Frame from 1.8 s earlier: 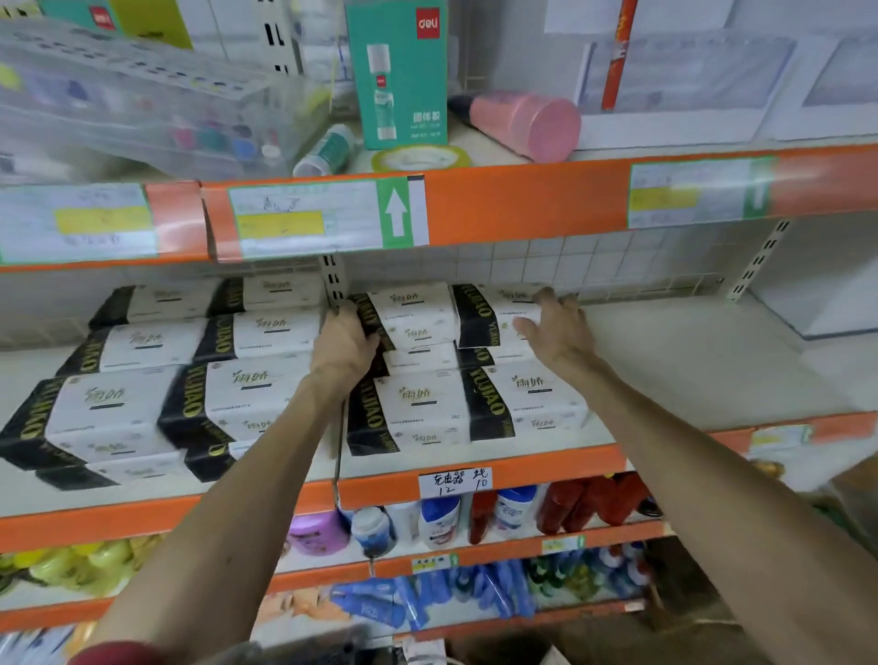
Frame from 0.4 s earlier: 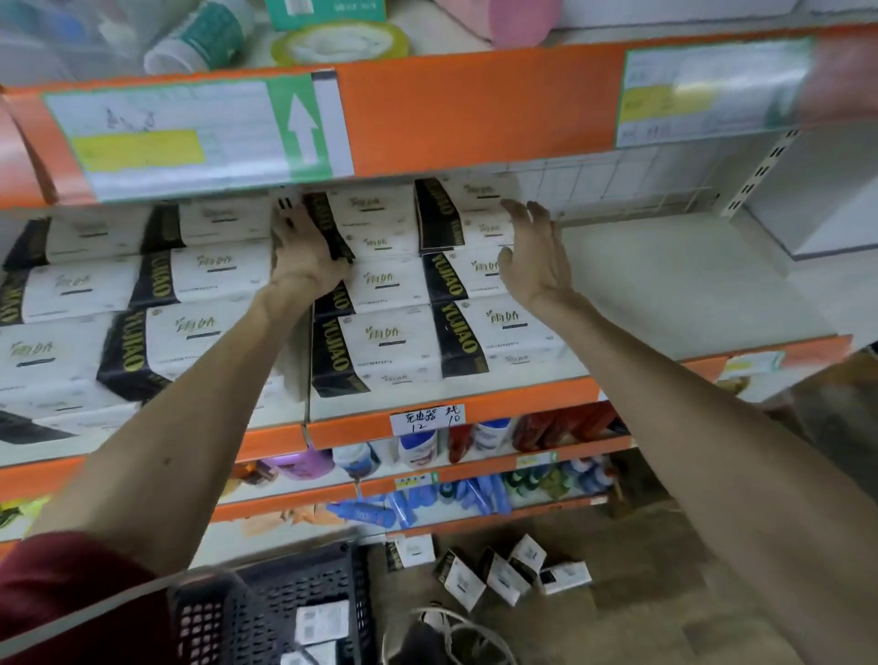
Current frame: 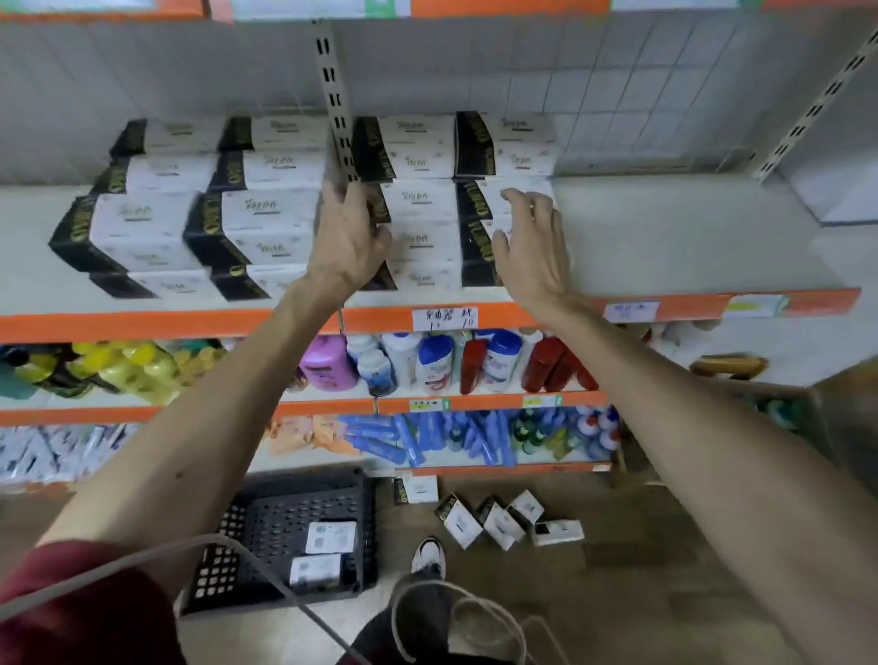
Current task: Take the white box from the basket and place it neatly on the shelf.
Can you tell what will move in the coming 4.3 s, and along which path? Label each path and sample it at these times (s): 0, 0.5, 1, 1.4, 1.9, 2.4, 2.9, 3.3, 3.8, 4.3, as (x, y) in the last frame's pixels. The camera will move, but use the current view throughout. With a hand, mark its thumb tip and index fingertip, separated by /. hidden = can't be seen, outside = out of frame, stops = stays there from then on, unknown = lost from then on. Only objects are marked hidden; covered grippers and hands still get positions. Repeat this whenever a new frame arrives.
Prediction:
white and black tissue pack with QR code: (316, 572) (316, 572) (316, 572) (316, 572) (316, 572) (316, 575) (317, 574) (318, 573) (308, 566) (238, 564)
white and black tissue pack with QR code: (331, 537) (331, 537) (331, 537) (331, 537) (331, 537) (327, 538) (329, 537) (331, 539) (330, 530) (294, 509)
left hand: (379, 227)/(368, 201) (300, 485)/(274, 441) (87, 541)/(55, 506) (119, 538)/(106, 510) (281, 581)/(270, 560) (302, 573)/(295, 567) (307, 573)/(302, 564) (310, 572)/(300, 570) (306, 564)/(295, 559) (234, 552)/(215, 534)
right hand: (502, 232)/(508, 191) (410, 415)/(416, 365) (157, 467)/(171, 424) (172, 483)/(197, 479) (308, 551)/(311, 523) (337, 551)/(330, 529) (341, 551)/(331, 523) (342, 553)/(329, 523) (342, 549)/(331, 515) (310, 536)/(296, 481)

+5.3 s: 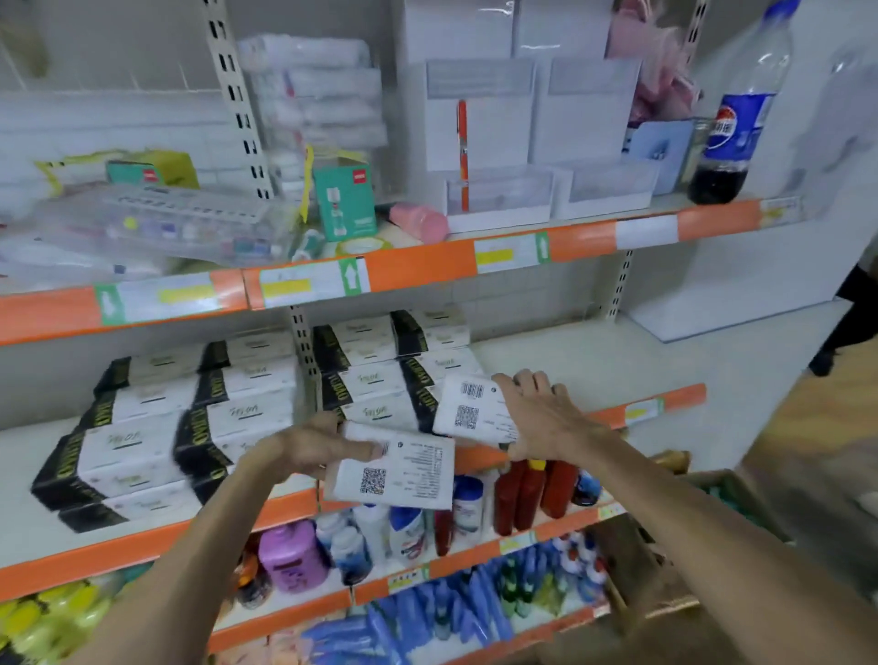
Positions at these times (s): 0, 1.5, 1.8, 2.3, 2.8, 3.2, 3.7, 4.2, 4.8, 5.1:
white and black tissue pack with QR code: (391, 468) (372, 378) (372, 380) (375, 378) (390, 390) (386, 391) (362, 385) (363, 368) stops
white and black tissue pack with QR code: (487, 410) (476, 369) (470, 366) (474, 364) (470, 365) (457, 366) (456, 369) (439, 357) stops
left hand: (390, 458)/(379, 454) (352, 416)/(344, 379) (350, 408)/(338, 375) (373, 405)/(350, 361) (378, 373)/(354, 365) (372, 405)/(370, 365) (362, 395)/(338, 369) (363, 381)/(332, 361) (360, 377)/(331, 352) (374, 392)/(336, 358)
right hand: (507, 450)/(495, 375) (489, 389)/(482, 362) (482, 382)/(476, 365) (442, 389)/(439, 364) (470, 389)/(449, 368) (474, 389)/(485, 370) (484, 380)/(475, 350) (461, 366)/(455, 340) (464, 360)/(453, 334) (487, 366)/(473, 334)

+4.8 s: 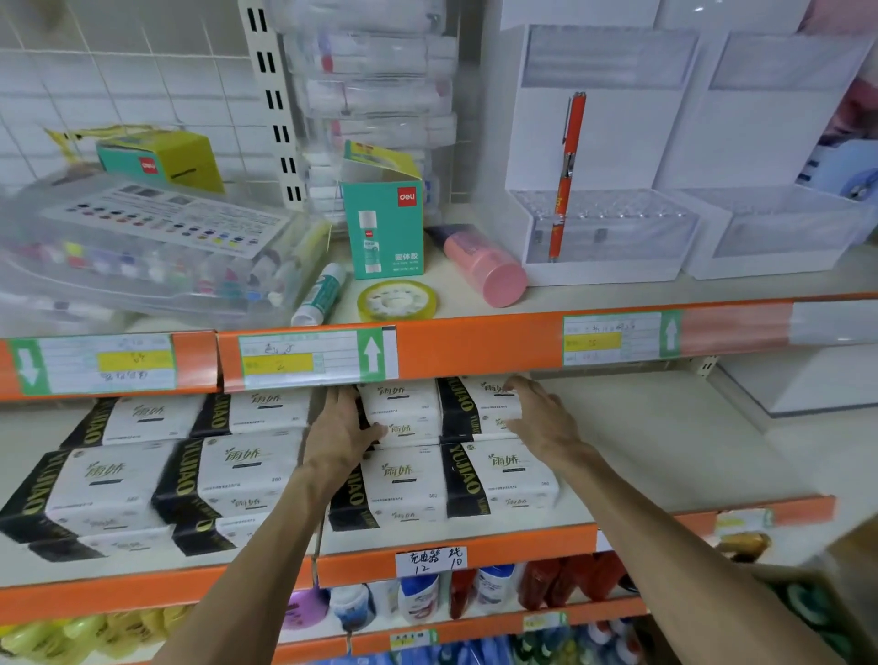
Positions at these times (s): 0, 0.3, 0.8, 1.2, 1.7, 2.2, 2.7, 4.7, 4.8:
left hand: (384, 427)/(354, 389) (398, 451)/(358, 401) (541, 616)/(511, 536) outside outside outside outside outside/(486, 664) outside/(473, 646)
right hand: (514, 421)/(505, 385) (545, 442)/(532, 396) (663, 625)/(644, 561) outside outside outside outside outside/(738, 640) outside/(745, 627)

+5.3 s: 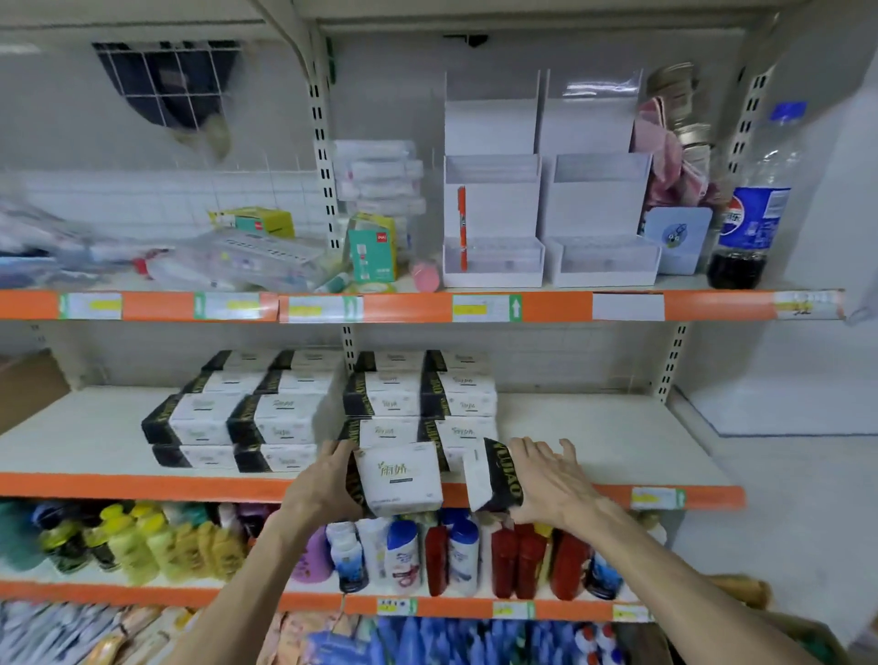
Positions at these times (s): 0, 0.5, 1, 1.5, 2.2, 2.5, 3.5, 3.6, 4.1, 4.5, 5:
white and black YUJIAO pack: (395, 479) (387, 420) (387, 419) (380, 419) (374, 417) stops
white and black YUJIAO pack: (497, 474) (455, 426) (458, 420) stops
left hand: (372, 516)/(356, 452) (363, 443)/(359, 393) (356, 431)/(354, 396) (352, 439)/(342, 400) (389, 435)/(384, 398) (431, 448)/(441, 423) outside outside outside outside outside
right hand: (496, 517)/(510, 454) (462, 450)/(459, 405) (452, 438)/(476, 390) (450, 434)/(480, 394) (486, 433)/(505, 405) (526, 463)/(533, 432) outside outside outside outside outside

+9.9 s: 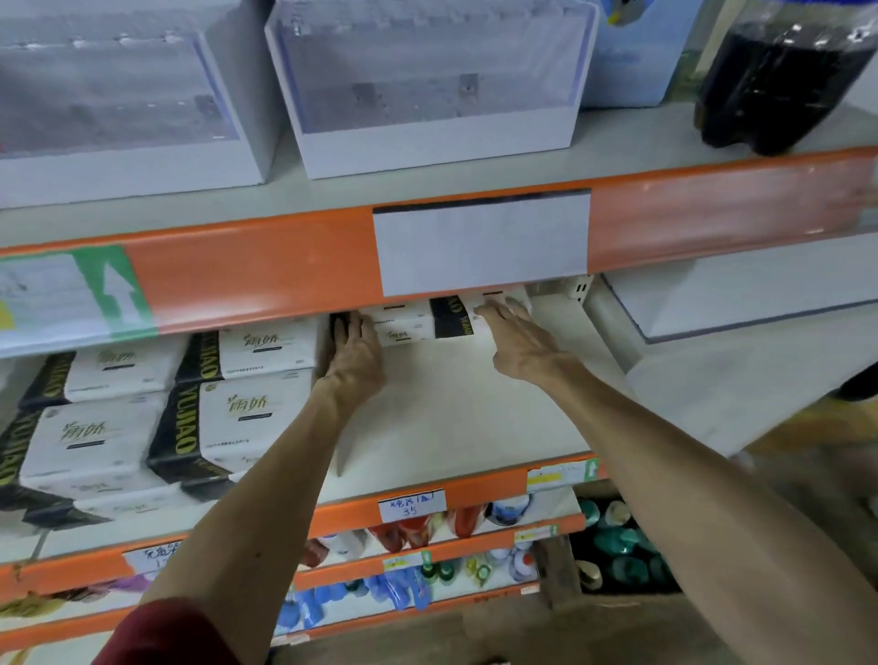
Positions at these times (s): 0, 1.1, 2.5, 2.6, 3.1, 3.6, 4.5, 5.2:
white tissue pack with black patch: hidden outside outside outside outside outside (412, 476) (414, 424)
left hand: (366, 364)/(355, 312) outside outside outside outside outside/(343, 616) (293, 437)/(305, 407) (305, 363)/(284, 312)
right hand: (514, 351)/(477, 306) outside/(569, 639) outside outside outside/(571, 657) outside/(699, 537) (451, 480)/(460, 389) (444, 445)/(454, 362)

